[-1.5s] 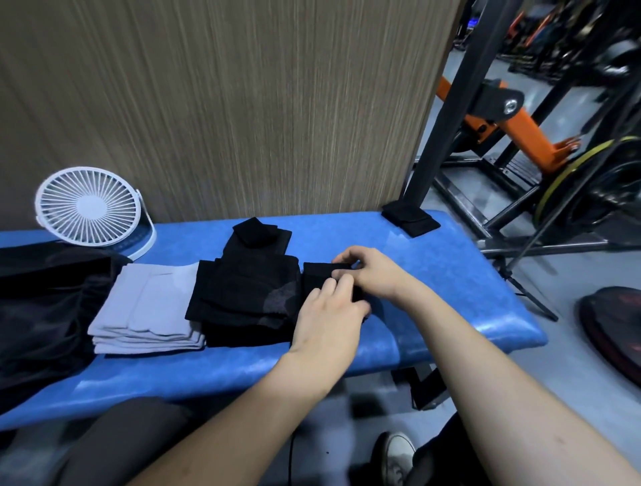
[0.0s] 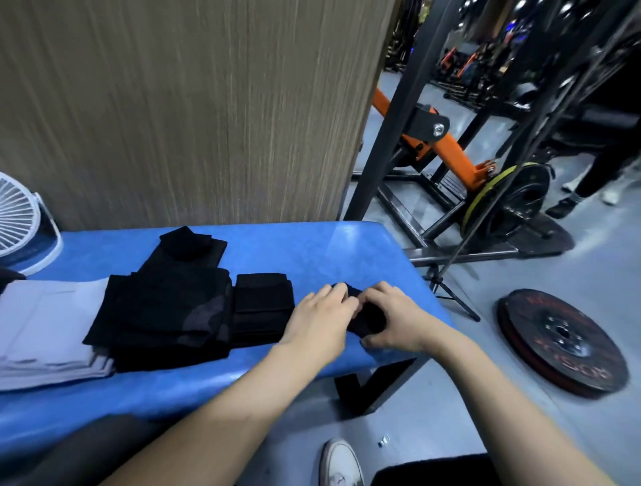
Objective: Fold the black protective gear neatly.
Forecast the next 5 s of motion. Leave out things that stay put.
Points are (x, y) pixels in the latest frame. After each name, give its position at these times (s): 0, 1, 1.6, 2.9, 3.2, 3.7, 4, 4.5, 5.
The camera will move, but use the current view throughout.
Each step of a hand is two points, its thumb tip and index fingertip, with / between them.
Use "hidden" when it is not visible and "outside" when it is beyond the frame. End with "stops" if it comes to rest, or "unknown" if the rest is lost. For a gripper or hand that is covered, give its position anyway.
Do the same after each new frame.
black wrist wrap: (365, 314) (366, 309) (374, 312) (366, 320) (368, 318) (365, 318) (370, 317) (367, 299) (361, 304)
left hand: (340, 321)/(352, 307) (341, 311)/(354, 278) (368, 296)/(349, 274) (370, 325)/(351, 311) (353, 305)/(347, 307) (333, 320)/(354, 300) (382, 355)/(362, 320) (354, 295)/(348, 303) (350, 310)/(359, 296)
right hand: (364, 346)/(354, 316) (381, 314)/(365, 280) (394, 316)/(396, 308) (368, 336)/(367, 308) (356, 347)/(369, 315) (375, 333)/(377, 303) (373, 342)/(374, 305) (362, 318)/(371, 301) (369, 319)/(369, 294)

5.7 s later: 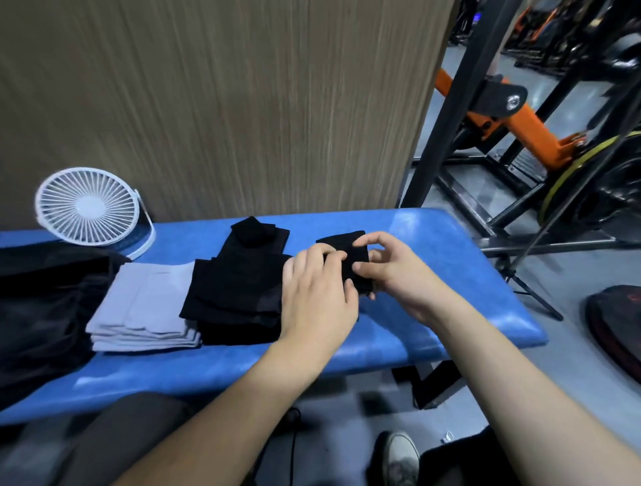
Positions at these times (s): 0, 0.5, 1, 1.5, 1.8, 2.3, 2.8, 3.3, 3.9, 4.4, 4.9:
black wrist wrap: (347, 256) (325, 266) (340, 261) (335, 282) stops
black wrist wrap: (255, 236) (255, 236) (255, 236) (259, 237) (261, 237) (268, 231) (312, 203) (368, 202) (432, 242) (414, 300) (409, 301)
left hand: (345, 280)/(339, 259) (344, 293)/(335, 284) (327, 338)/(327, 291) (320, 241)/(308, 234) (265, 232)/(251, 206) (252, 243)/(245, 227) (305, 189)/(312, 187) (364, 182)/(368, 183) (392, 246)/(434, 241) (421, 338)/(433, 319) (422, 345)/(419, 312)
right hand: (356, 267)/(355, 249) (346, 280)/(344, 268) (336, 264)/(328, 251) (327, 250)/(326, 243) (321, 247)/(320, 236) (310, 240)/(311, 227) (329, 225)/(340, 205) (373, 217)/(382, 205) (457, 251)/(458, 226) (466, 321)/(455, 291) (467, 310)/(452, 285)

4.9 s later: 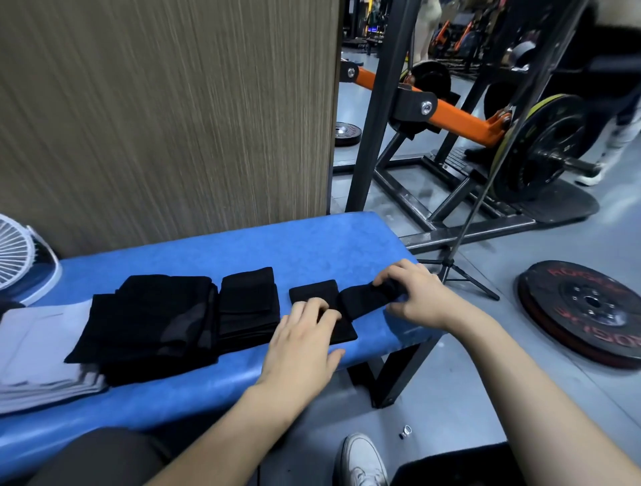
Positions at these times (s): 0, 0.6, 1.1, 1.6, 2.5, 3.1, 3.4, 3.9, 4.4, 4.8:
black wrist wrap: (335, 306) (334, 307) (333, 304) (345, 295) (339, 290) (344, 295) (345, 298) (344, 295) (334, 294) (345, 299)
left hand: (344, 347)/(341, 315) (340, 343)/(332, 307) (350, 317)/(332, 284) (361, 327)/(342, 275) (348, 317)/(331, 283) (353, 329)/(350, 290) (343, 338)/(347, 302) (342, 338)/(347, 303) (340, 348)/(338, 310) (340, 334)/(344, 303)
right hand: (388, 306)/(374, 284) (353, 313)/(347, 291) (355, 314)/(348, 293) (360, 311)/(348, 303) (332, 302)/(340, 290) (359, 302)/(358, 276) (356, 300)/(362, 278) (358, 303)/(358, 282) (341, 307)/(346, 282) (339, 298)/(344, 275)

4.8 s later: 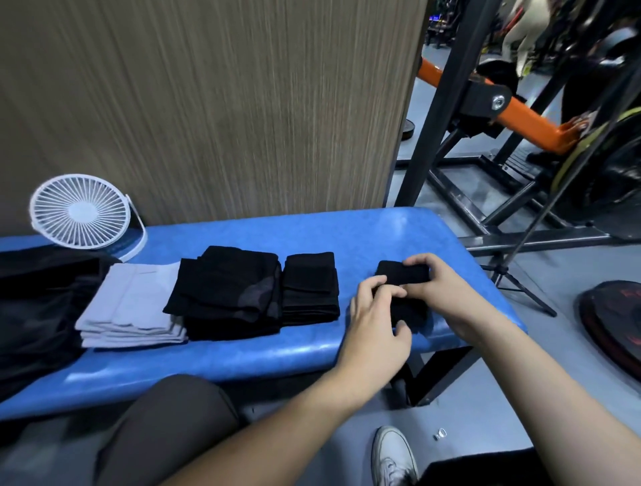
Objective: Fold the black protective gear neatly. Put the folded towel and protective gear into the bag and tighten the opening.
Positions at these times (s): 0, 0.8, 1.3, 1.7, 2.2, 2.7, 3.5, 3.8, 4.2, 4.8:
black wrist wrap: (405, 291) (320, 260) (313, 266) (305, 270) hidden hidden hidden hidden hidden hidden
stack of folded black wrist wraps: (311, 290) (311, 290) (311, 290) (311, 290) (322, 273) (334, 275) (427, 276) (428, 273) (416, 279) (416, 279)
stack of folded black protective sleeves: (227, 293) (227, 293) (227, 293) (227, 293) (229, 293) (249, 293) (338, 285) (337, 284) (352, 281) (352, 281)
stack of folded gray towels: (130, 304) (130, 304) (130, 304) (130, 304) (162, 297) (176, 293) (257, 282) (261, 281) (264, 286) (244, 289)
left hand: (399, 323)/(405, 294) (302, 296)/(310, 275) (305, 298)/(307, 282) (222, 253)/(222, 239) (171, 282)/(150, 262) (203, 292)/(182, 271) (300, 279)/(277, 261) (289, 276)/(267, 255) (249, 277)/(224, 251) (244, 286)/(212, 265)
right hand: (398, 289)/(403, 267) (327, 260)/(322, 250) (315, 266)/(313, 256) (303, 258)/(312, 242) (234, 292)/(253, 255) (242, 303)/(262, 259) (340, 290)/(346, 255) (342, 278)/(345, 251) (291, 264)/(301, 229) (232, 319)/(242, 264)

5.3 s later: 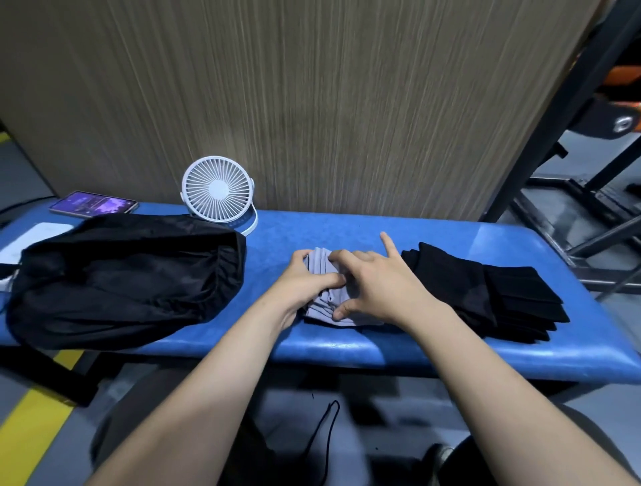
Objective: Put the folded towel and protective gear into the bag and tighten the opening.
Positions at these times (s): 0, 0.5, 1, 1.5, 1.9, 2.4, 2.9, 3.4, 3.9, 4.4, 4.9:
stack of folded gray towels: (333, 289) (273, 267) (143, 229) (123, 268) (121, 264) (134, 264) (123, 269) (90, 279) (141, 280) (141, 273) (133, 269)
black drawstring bag: (125, 281) (125, 281) (125, 281) (125, 281) (145, 287) (141, 290) (161, 278) (154, 277) (195, 279) (205, 276) (202, 276)
left hand: (348, 278)/(322, 254) (254, 264)/(247, 236) (101, 212)/(92, 194) (87, 260)/(91, 241) (74, 261)/(65, 229) (105, 241)/(110, 225) (150, 270)/(164, 269) (113, 273)/(108, 283) (168, 280)/(175, 282) (173, 280)/(171, 283) (174, 273)/(184, 275)
right hand: (331, 317)/(334, 259) (281, 259)/(293, 239) (139, 219)/(157, 204) (116, 260)/(145, 252) (142, 266)/(170, 249) (152, 260)/(150, 252) (156, 290)/(167, 256) (167, 290)/(176, 256) (213, 298)/(217, 258) (236, 237)/(237, 229) (231, 256)/(227, 249)

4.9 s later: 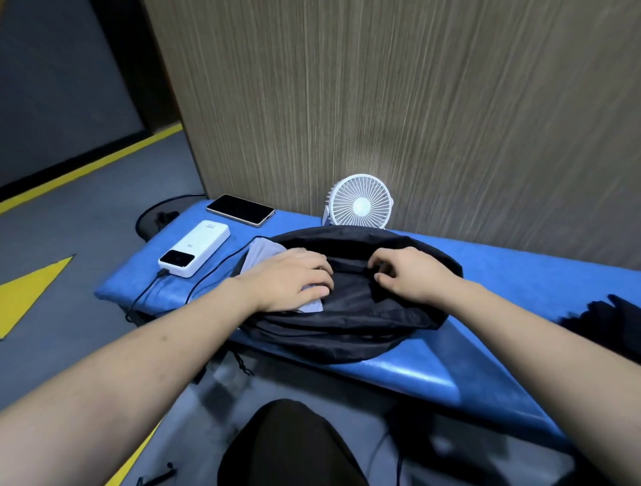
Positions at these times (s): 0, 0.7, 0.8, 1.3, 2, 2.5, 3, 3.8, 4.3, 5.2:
stack of folded black protective sleeves: (611, 323) (611, 323) (611, 323) (611, 323) (611, 323) (611, 323) (611, 323) (584, 351) (555, 358) (449, 267)
stack of folded gray towels: (276, 274) (295, 283) (295, 284) (292, 280) (275, 271) stops
black drawstring bag: (346, 293) (347, 297) (346, 298) (346, 298) (347, 299) (347, 298) (327, 287) stops
left hand: (329, 287)/(329, 288) (321, 300)/(335, 281) (321, 300)/(332, 285) (322, 300)/(327, 291) (328, 305)/(339, 285) (342, 305)/(345, 285) (437, 302)/(426, 283) outside/(597, 288) (637, 374)/(581, 317) (491, 288)/(482, 260)
right hand: (377, 277)/(371, 269) (380, 318)/(367, 273) (379, 317)/(368, 275) (383, 319)/(371, 278) (384, 318)/(371, 276) (378, 310)/(371, 278) (457, 317)/(443, 283) outside (637, 408)/(606, 335) (535, 305)/(525, 261)

